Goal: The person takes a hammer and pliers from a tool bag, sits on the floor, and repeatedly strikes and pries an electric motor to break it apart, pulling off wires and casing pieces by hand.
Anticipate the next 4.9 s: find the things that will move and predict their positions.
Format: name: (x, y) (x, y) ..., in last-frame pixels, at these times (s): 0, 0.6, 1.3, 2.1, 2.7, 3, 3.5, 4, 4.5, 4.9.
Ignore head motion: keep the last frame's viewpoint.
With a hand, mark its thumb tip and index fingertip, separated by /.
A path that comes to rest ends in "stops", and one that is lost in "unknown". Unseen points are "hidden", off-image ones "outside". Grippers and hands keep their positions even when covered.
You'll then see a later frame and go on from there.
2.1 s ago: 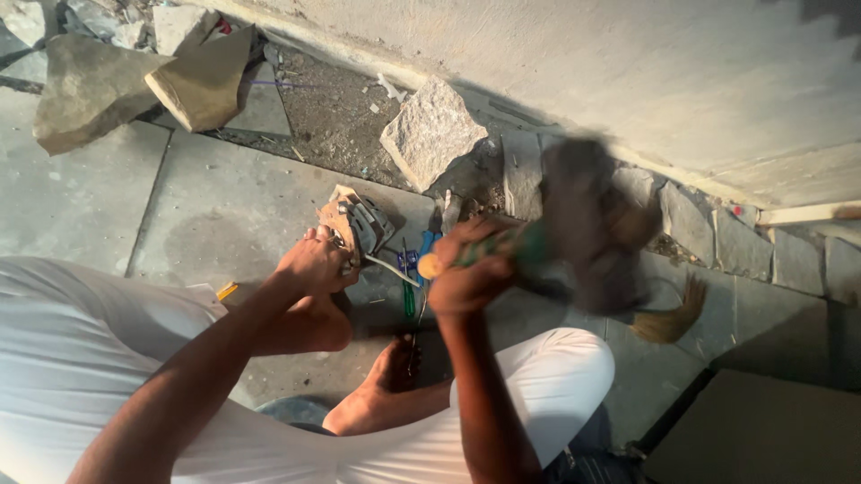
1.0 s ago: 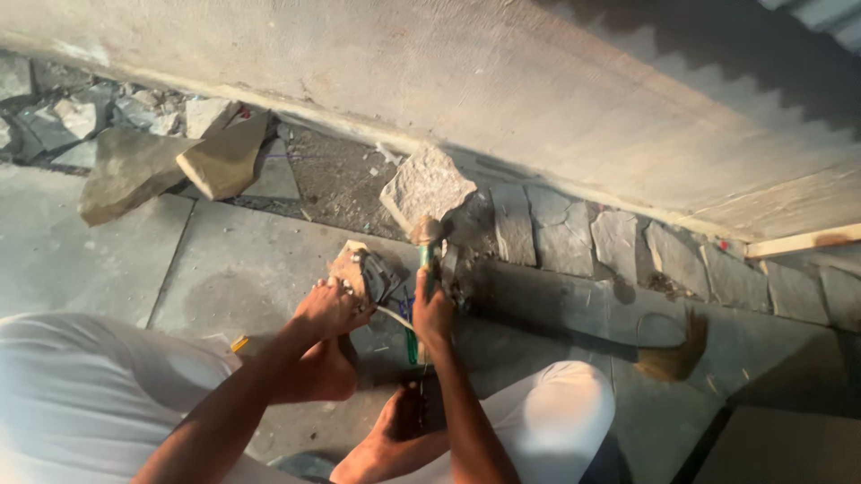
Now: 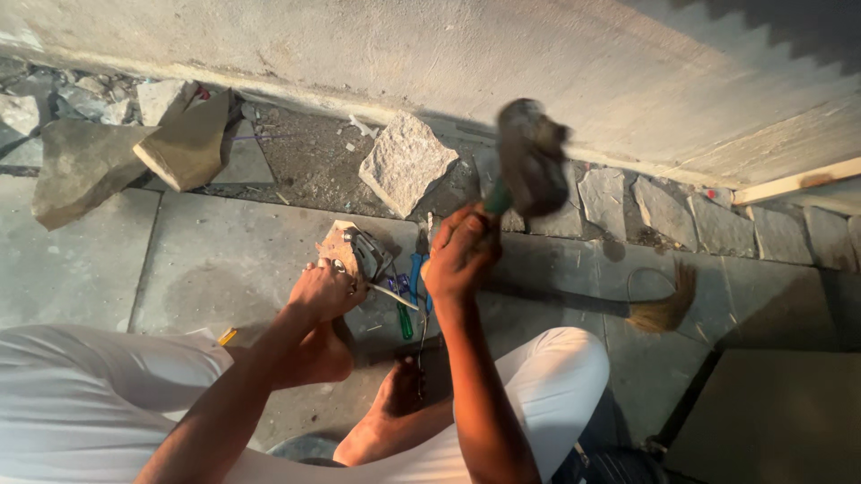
green-handled hammer: (498, 202) (440, 204) (452, 223) (541, 231) (451, 250) (582, 214) (479, 259) (424, 276) (605, 211) (445, 271)
rusty electric motor: (355, 255) (365, 259) (370, 262) stops
left hand: (363, 287)/(344, 289) (375, 293)/(352, 293) (371, 303)/(352, 289) (375, 303)/(356, 292) (374, 308)/(351, 291) (375, 308)/(356, 293) (379, 296)/(358, 282) (372, 301)/(355, 287) (372, 305)/(353, 292) (377, 306)/(353, 262)
right hand: (468, 215)/(448, 224) (434, 221)/(427, 231) (447, 227)/(434, 251) (538, 250)/(508, 265) (444, 253)/(437, 271) (530, 242)/(500, 252) (469, 265)/(462, 299) (430, 262)/(428, 273) (534, 238)/(515, 242) (436, 268)/(427, 283)

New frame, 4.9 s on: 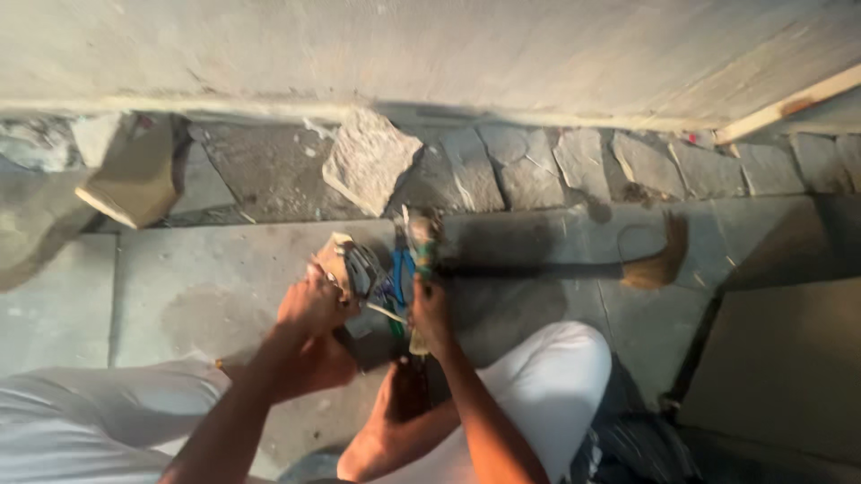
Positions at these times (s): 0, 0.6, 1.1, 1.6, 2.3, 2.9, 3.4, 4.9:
green-handled hammer: (424, 265) (396, 270) (515, 207) (438, 249) (416, 268) (436, 270) (561, 191) (526, 191)
left hand: (362, 311)/(332, 270) (354, 313)/(335, 301) (359, 307)/(342, 297) (353, 317)/(354, 288) (361, 305)/(330, 279) (366, 307)/(350, 298) (365, 307)/(345, 292) (361, 317)/(339, 309)
right hand: (413, 264)/(408, 280) (401, 272)/(396, 285) (487, 241)/(463, 253) (431, 259)/(425, 286) (408, 272)/(407, 297) (421, 266)/(414, 272) (537, 230)/(501, 240) (497, 234)/(473, 248)

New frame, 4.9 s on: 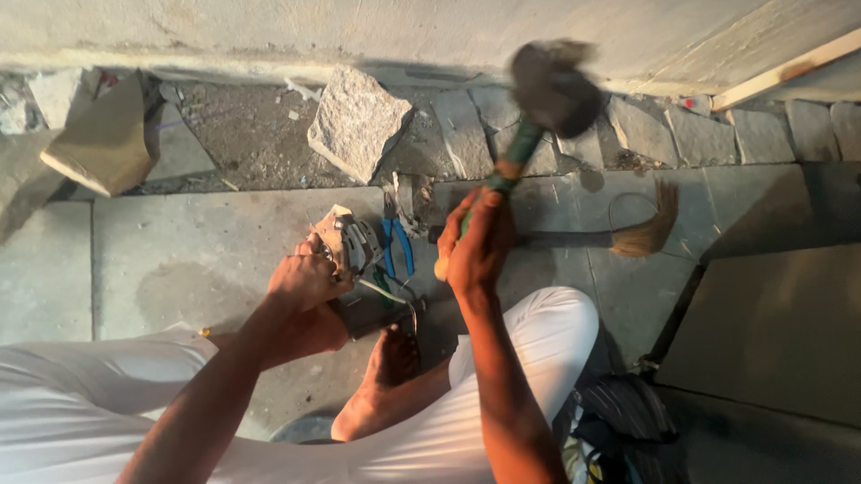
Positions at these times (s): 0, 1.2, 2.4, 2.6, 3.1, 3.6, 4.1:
green-handled hammer: (518, 155) (434, 216) (424, 222) (433, 229) (405, 254) (385, 262) (384, 262)
rusty electric motor: (344, 242) (333, 249) (312, 231) (307, 229) (306, 224) (306, 228) (300, 229)
left hand: (350, 285)/(328, 277) (324, 290)/(305, 292) (337, 184)/(334, 197) (328, 182)/(299, 202) (307, 190)/(266, 189) (320, 192)/(304, 216) (305, 200)/(313, 202)
right hand: (488, 199)/(463, 214) (438, 220)/(415, 246) (434, 219)/(408, 244) (445, 221)/(419, 245) (412, 246)/(398, 270) (387, 257)/(379, 286) (386, 259)/(377, 287)

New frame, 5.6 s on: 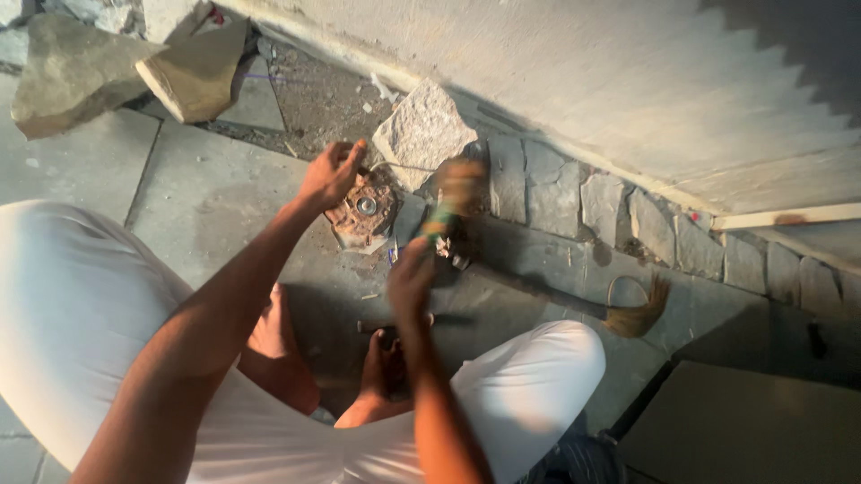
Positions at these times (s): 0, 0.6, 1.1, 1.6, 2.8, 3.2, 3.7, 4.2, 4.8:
green-handled hammer: (436, 229) (451, 253) (453, 202) (383, 233) (446, 215) (429, 249) (397, 263) (389, 270) (384, 266)
rusty electric motor: (362, 211) (359, 218) (347, 209) (347, 209) (347, 209) (347, 209) (365, 189) (361, 188) (360, 182)
left hand: (371, 138)/(354, 142) (361, 165)/(353, 151) (354, 124)/(324, 127) (348, 125)/(325, 135) (329, 113)/(308, 115) (348, 116)/(326, 130) (349, 137)/(334, 122) (367, 173)/(359, 150) (367, 210)/(342, 165)
right hand: (409, 210)/(407, 229) (455, 249)/(431, 267) (450, 222)/(429, 248) (379, 216)/(381, 231) (412, 194)/(448, 187) (435, 231)/(411, 259) (395, 244)/(381, 273) (388, 243)/(369, 264) (370, 255)/(364, 278)

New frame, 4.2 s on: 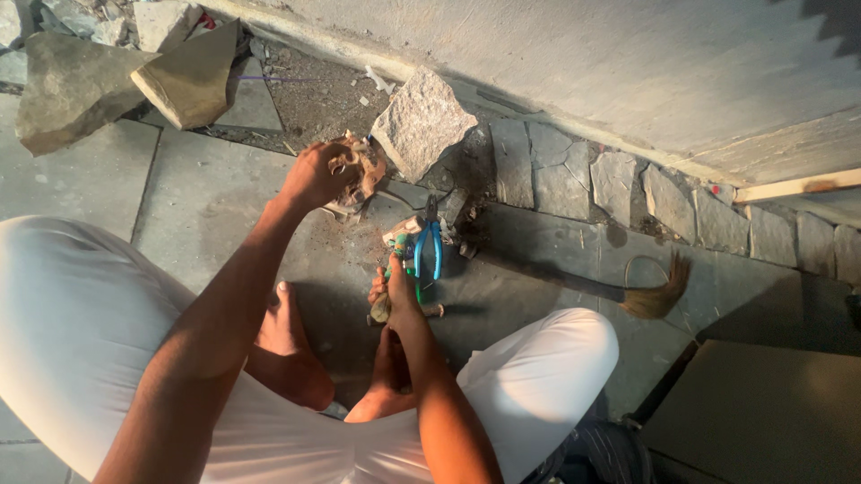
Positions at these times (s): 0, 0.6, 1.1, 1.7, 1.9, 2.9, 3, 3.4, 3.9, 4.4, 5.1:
green-handled hammer: (394, 262) (389, 259) (358, 285) (342, 287) stops
rusty electric motor: (347, 175) (350, 171) (347, 178) (338, 165) (338, 164) (339, 160) (338, 160) (336, 159) (343, 165) (344, 164) (337, 177)
blue-handled pliers: (429, 238) (429, 238) (429, 238) (413, 242) (409, 235) (361, 229) (362, 225) (356, 229) (358, 228) (360, 236) (382, 226)
left hand: (365, 164)/(355, 142) (368, 203)/(340, 159) (362, 206)/(353, 177) (337, 203)/(344, 160) (334, 198)/(344, 157) (329, 199)/(345, 157) (329, 201)/(344, 157) (335, 198)/(344, 154) (326, 186)/(335, 208) (318, 151)/(315, 172) (332, 190)/(317, 203)
right hand: (391, 234)/(374, 257) (374, 248)/(369, 272) (345, 261)/(367, 284) (394, 240)/(403, 249) (397, 240)/(395, 237) (367, 268)/(364, 253) (366, 264)/(364, 251) (360, 255)/(365, 248) (358, 264)/(361, 253) (365, 274)/(365, 265) (394, 254)/(401, 246)

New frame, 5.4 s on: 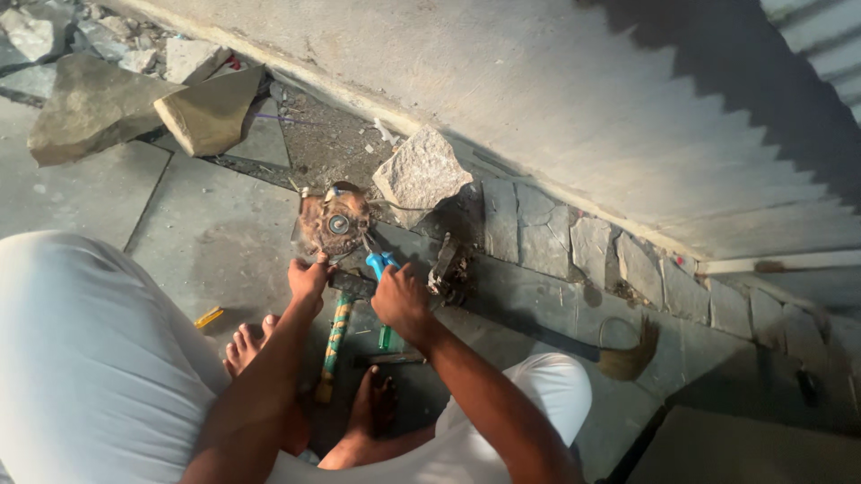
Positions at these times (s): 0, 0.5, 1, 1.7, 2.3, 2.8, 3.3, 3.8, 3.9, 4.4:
rusty electric motor: (334, 223) (344, 214) (350, 221) (348, 224) (351, 220) (350, 228) (344, 234) stops
blue-handled pliers: (379, 263) (379, 269) (370, 288) (365, 290) (378, 281) (378, 284) (378, 289) (372, 295) stops
left hand: (327, 232)/(313, 245) (328, 219)/(310, 221) (327, 221)/(305, 218) (323, 237)/(316, 250) (330, 237)/(312, 240) (334, 244)/(316, 244) (332, 255)/(325, 264) (324, 257)/(322, 266) (328, 256)/(322, 265) (334, 254)/(327, 264)
right hand: (383, 292)/(394, 275) (375, 292)/(377, 295) (363, 315)/(365, 312) (358, 316)/(360, 314) (366, 309)/(367, 306) (361, 306)/(362, 304) (371, 314)/(385, 304) (361, 316)/(378, 306) (361, 316)/(380, 305) (362, 317)/(385, 305)

